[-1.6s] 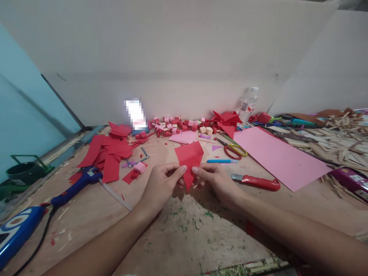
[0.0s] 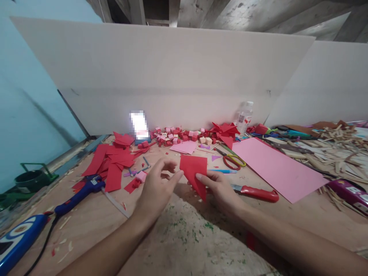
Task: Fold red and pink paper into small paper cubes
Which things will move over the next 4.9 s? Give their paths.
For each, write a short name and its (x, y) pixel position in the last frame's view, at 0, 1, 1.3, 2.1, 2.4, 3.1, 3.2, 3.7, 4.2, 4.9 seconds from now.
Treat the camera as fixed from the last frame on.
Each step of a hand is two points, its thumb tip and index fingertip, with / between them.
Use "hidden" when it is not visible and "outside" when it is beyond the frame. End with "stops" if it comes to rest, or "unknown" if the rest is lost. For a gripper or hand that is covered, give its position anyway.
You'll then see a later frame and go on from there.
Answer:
red paper piece: (194, 169) (192, 186) (193, 188) (193, 193) (193, 196) (193, 195) (192, 197) (191, 199) (191, 200) (191, 195)
left hand: (182, 172)/(181, 170) (186, 176)/(187, 182) (188, 179)/(191, 182) (189, 182)/(190, 190) (191, 183)/(188, 198) (188, 183)/(182, 197) (189, 185)/(183, 199) (190, 186)/(188, 199) (191, 186)/(187, 200) (188, 181)/(183, 194)
right hand: (194, 175)/(191, 181) (202, 183)/(190, 175) (193, 179)/(189, 182) (192, 183)/(191, 192) (192, 184)/(196, 195) (193, 186)/(194, 194) (192, 186)/(194, 195) (192, 187)/(193, 196) (191, 189)/(191, 196) (191, 186)/(190, 189)

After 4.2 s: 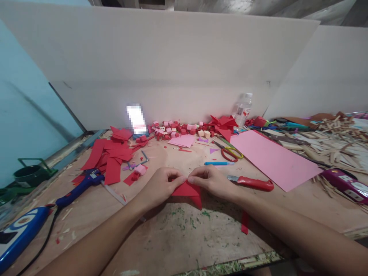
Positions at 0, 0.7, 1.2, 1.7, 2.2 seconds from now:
red paper piece: (188, 190) (188, 186) (188, 184) (187, 188) (189, 200)
left hand: (188, 177)/(184, 190) (185, 172)/(180, 184) (186, 173)/(183, 182) (184, 168)/(178, 182) (175, 210)/(189, 201)
right hand: (188, 179)/(188, 186) (188, 177)/(187, 180) (188, 178)/(183, 175) (189, 179)/(182, 178) (189, 186)/(185, 192)

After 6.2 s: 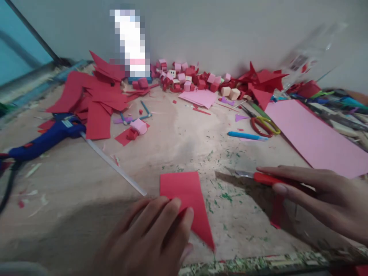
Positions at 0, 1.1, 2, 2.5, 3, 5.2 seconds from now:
red paper piece: (185, 196) (195, 88) (199, 115) (178, 92) (150, 57) hidden
red-handled utility knife: (270, 180) (325, 173) stops
left hand: (182, 236)/(190, 216) (212, 89)/(191, 108) (216, 125)/(208, 127) (194, 106)/(189, 111) (171, 81)/(168, 91) unknown
right hand: (277, 187)/(260, 173) (229, 113)/(223, 127) (198, 137)/(199, 141) unknown

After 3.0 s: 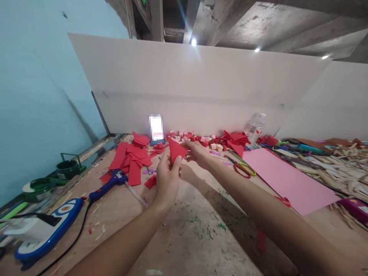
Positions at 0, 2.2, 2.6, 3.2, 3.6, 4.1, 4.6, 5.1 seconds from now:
small pink paper square: hidden (195, 151) (203, 150) (207, 164) (203, 165) (205, 171) (208, 173) (208, 172)
right hand: (187, 138)/(182, 150) (202, 158)/(201, 155) (210, 151)/(209, 153) (216, 155)/(209, 163) (207, 173)/(200, 169) (207, 168)/(201, 169) (205, 172)/(200, 171) (206, 171)/(204, 173)

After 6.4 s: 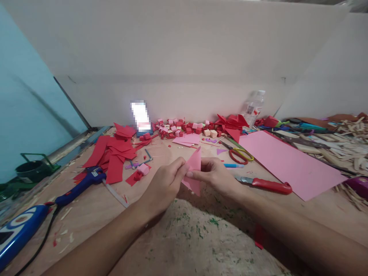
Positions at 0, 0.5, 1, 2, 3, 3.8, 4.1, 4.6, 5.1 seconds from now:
small pink paper square: (193, 170) (194, 173) (194, 179) (191, 177) (177, 179) (192, 157) (189, 175) (185, 185) (186, 192)
left hand: (188, 165)/(182, 179) (188, 165)/(182, 179) (190, 168)/(183, 181) (186, 166)/(180, 180) (178, 155)/(174, 163) (208, 206)/(203, 182) (186, 159)/(184, 155) (190, 169)/(181, 179) (194, 173)/(190, 182)
right hand: (184, 176)/(186, 175) (186, 171)/(184, 172) (192, 161)/(195, 170) (190, 165)/(197, 175) (181, 180)/(195, 193) (192, 160)/(198, 171) (185, 170)/(193, 182) (185, 170)/(191, 185) (187, 167)/(193, 177)

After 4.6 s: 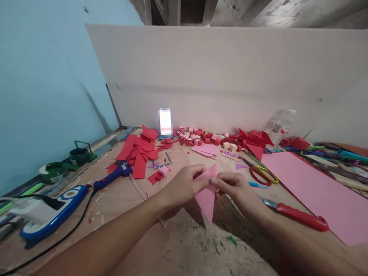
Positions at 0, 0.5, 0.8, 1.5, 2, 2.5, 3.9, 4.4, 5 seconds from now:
small pink paper square: (207, 192) (208, 199) (208, 202) (208, 180) (203, 180) (206, 182) (213, 173) (213, 173) (214, 165)
left hand: (213, 178)/(204, 185) (217, 182)/(211, 190) (216, 187)/(213, 194) (209, 169)/(204, 181) (207, 170)/(197, 181) (215, 173)/(204, 183) (197, 181)/(210, 177) (210, 194)/(214, 178) (214, 174)/(216, 176)
right hand: (209, 178)/(212, 194) (212, 175)/(215, 186) (215, 172)/(215, 181) (211, 175)/(212, 181) (209, 179)/(207, 158) (205, 192)/(197, 166) (215, 175)/(209, 163) (215, 170)/(206, 166) (212, 177)/(206, 172)

